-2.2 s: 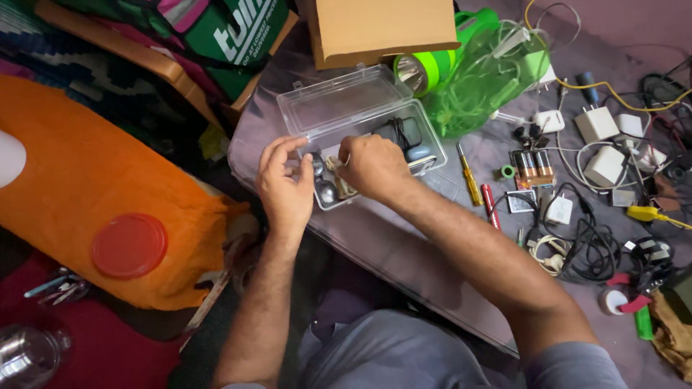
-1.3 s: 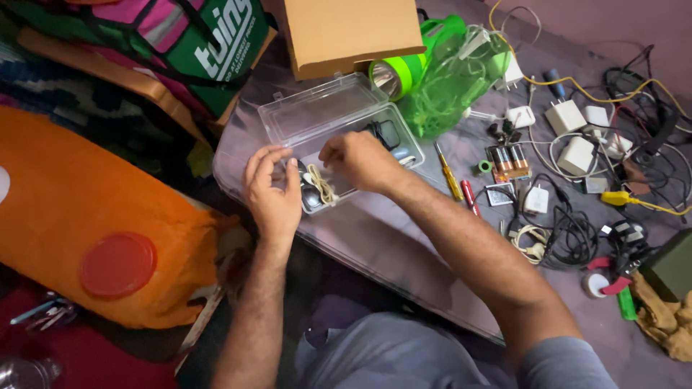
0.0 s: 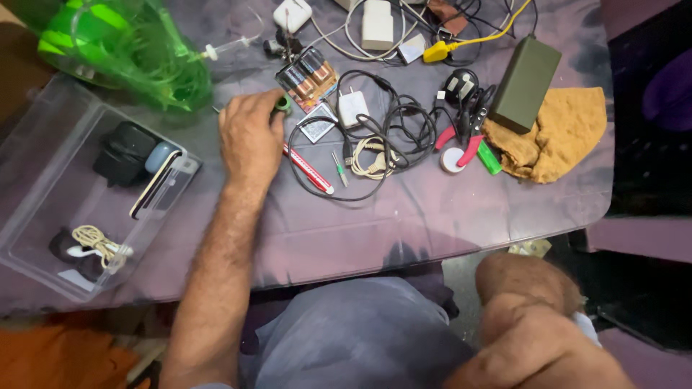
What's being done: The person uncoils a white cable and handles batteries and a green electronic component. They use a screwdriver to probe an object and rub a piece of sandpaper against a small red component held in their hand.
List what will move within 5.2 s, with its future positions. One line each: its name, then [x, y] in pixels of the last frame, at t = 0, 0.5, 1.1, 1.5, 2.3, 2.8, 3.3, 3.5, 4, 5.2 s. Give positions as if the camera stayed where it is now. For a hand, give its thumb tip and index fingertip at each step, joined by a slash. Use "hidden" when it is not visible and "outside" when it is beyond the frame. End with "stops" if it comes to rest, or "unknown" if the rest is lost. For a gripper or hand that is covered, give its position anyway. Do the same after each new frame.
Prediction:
green solder wire spool: [282, 104] [287, 110] [355, 76] [352, 81] [347, 84] [346, 83] [344, 74] [312, 64] [282, 75] hidden
left hand: [281, 115]/[281, 94] [291, 121]/[286, 94] [349, 92]/[349, 58] [355, 95]/[352, 68] [351, 100]/[349, 77] [348, 97]/[347, 79] [344, 83]/[346, 67] [323, 74]/[314, 57] [293, 77]/[272, 64] [296, 65]/[282, 54]
right hand: [481, 308]/[489, 314] [370, 101]/[371, 92] [363, 91]/[372, 57] [363, 92]/[366, 67] [360, 97]/[360, 87] [363, 91]/[360, 80] [365, 82]/[362, 73] [363, 82]/[362, 66] outside unknown

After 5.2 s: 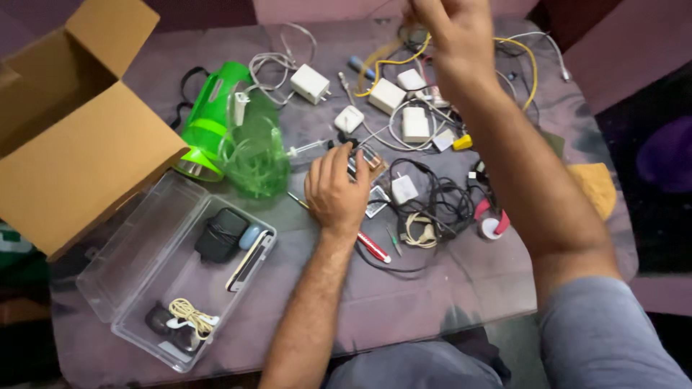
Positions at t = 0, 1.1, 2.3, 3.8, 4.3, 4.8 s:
yellow corded soldering iron: hidden [417, 201] [363, 186] [325, 161] [331, 159] [325, 161]
open cardboard box: [76, 130] [76, 130] [76, 130] [169, 142] [156, 139] [158, 140]
left hand: [358, 155]/[347, 146] [415, 209]/[415, 192] [365, 194]/[361, 181] [336, 161]/[322, 153] stops

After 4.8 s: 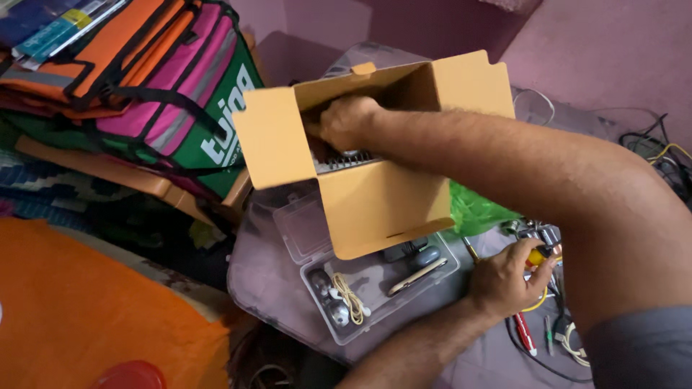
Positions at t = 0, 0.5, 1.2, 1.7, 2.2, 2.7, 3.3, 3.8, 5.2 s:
yellow corded soldering iron: [538, 255] [536, 253] [534, 262] [535, 264] [529, 276] [589, 324] [570, 344] [600, 371] [616, 385]
red sandpaper sheet: hidden hidden [326, 96] [360, 25] [669, 159] outside outside outside outside
open cardboard box: [376, 155] [369, 141] [341, 129] stops
left hand: [555, 260]/[540, 244] [552, 260]/[538, 244] [548, 268]/[536, 250] [548, 271]/[535, 251] [548, 281]/[538, 263] [627, 364]/[601, 330] [610, 377]/[587, 358] outside/[628, 384] outside
right hand: [326, 132]/[306, 125] [326, 121]/[340, 122] [350, 68]/[348, 54] outside/[428, 0] outside outside outside outside outside

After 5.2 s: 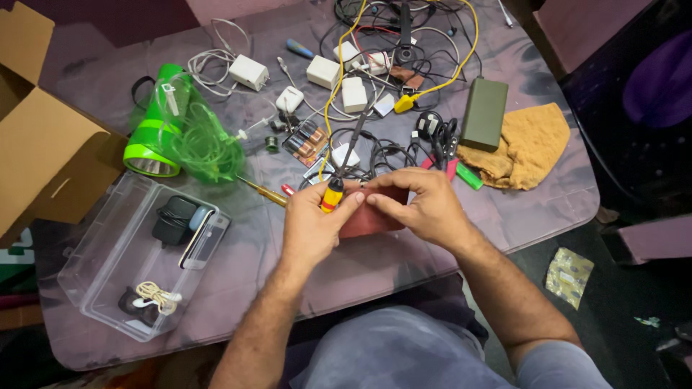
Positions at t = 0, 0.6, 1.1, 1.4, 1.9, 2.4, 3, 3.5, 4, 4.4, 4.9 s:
yellow corded soldering iron: [333, 194] [337, 190] [340, 192] [335, 187] [340, 184] [342, 188] [335, 186] [316, 204] [334, 205] [343, 207] [351, 208]
red sandpaper sheet: [370, 213] [366, 220] [372, 209] [374, 203] [381, 193] [376, 195] [389, 210] [382, 177] [374, 187] [379, 206] [372, 219]
left hand: [359, 196]/[357, 192] [361, 191]/[362, 199] [363, 190]/[361, 202] [361, 187]/[358, 199] [364, 188]/[356, 204] [365, 192]/[353, 207] [360, 188]/[353, 200] [356, 198]/[343, 192] [358, 196]/[357, 197] [366, 203]/[360, 196] [373, 211]/[353, 212]
right hand: [374, 200]/[370, 187] [373, 199]/[375, 190] [374, 196]/[376, 188] [376, 201]/[377, 188] [377, 202]/[381, 188] [380, 199]/[384, 188] [377, 210]/[377, 200] [391, 189]/[395, 185] [410, 182]/[400, 186] [376, 195]/[378, 181] [375, 198]/[368, 204]

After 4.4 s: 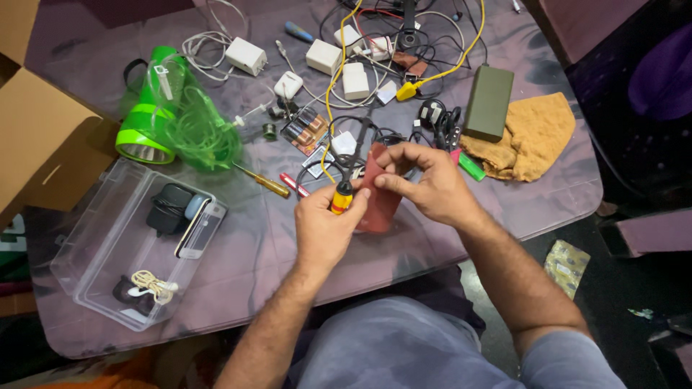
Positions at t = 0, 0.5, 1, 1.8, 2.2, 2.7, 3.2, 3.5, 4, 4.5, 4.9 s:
yellow corded soldering iron: [343, 196] [351, 197] [345, 191] [335, 181] [330, 180] [293, 182] [293, 188] [300, 186] [296, 191] [324, 187] [349, 195]
red sandpaper sheet: [379, 194] [373, 208] [371, 186] [369, 193] [370, 192] [341, 173] [184, 46] outside hidden hidden hidden
small sandpaper piece: hidden hidden hidden hidden hidden hidden hidden hidden [122, 43] [368, 146] [400, 127]
left hand: [366, 192]/[360, 184] [373, 200]/[353, 201] [368, 201]/[355, 198] [357, 177]/[353, 198] [354, 177]/[349, 196] [316, 172]/[319, 182] [289, 182]/[310, 176] [297, 183]/[316, 177] [296, 189]/[313, 180] [329, 193]/[333, 181] [358, 194]/[359, 190]
right hand: [377, 183]/[379, 169] [376, 187]/[368, 192] [376, 198]/[373, 198] [367, 198]/[372, 187] [382, 191]/[383, 184] [366, 185]/[366, 181] [227, 88]/[231, 78] outside [139, 43]/[136, 37] [382, 150]/[382, 142] [409, 130]/[414, 124]

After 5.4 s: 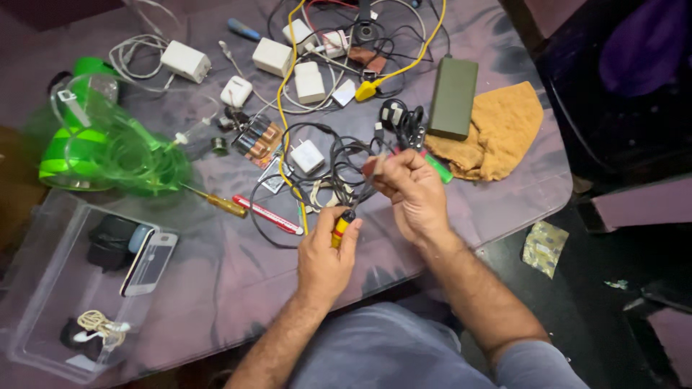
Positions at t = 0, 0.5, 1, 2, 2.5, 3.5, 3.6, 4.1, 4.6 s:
yellow corded soldering iron: [343, 225] [320, 227] [320, 228] [321, 226] [330, 213] [332, 197] stops
small sandpaper piece: [375, 166] [345, 184] [340, 187] [341, 181] [349, 173] [353, 153] [364, 149] [349, 167] [365, 157]
left hand: [357, 222]/[344, 212] [335, 220]/[317, 224] [332, 218]/[315, 228] [334, 218]/[317, 227] [334, 212]/[329, 217] [336, 201]/[330, 212] [335, 202]/[328, 210] [341, 210]/[328, 198] [326, 211]/[326, 194]
right hand: [390, 164]/[390, 163] [353, 183]/[344, 186] [352, 181]/[343, 185] [358, 174]/[349, 177] [364, 169]/[359, 175] [368, 154]/[359, 158] [366, 155]/[357, 160] [366, 160]/[356, 166] [377, 161]/[366, 154]

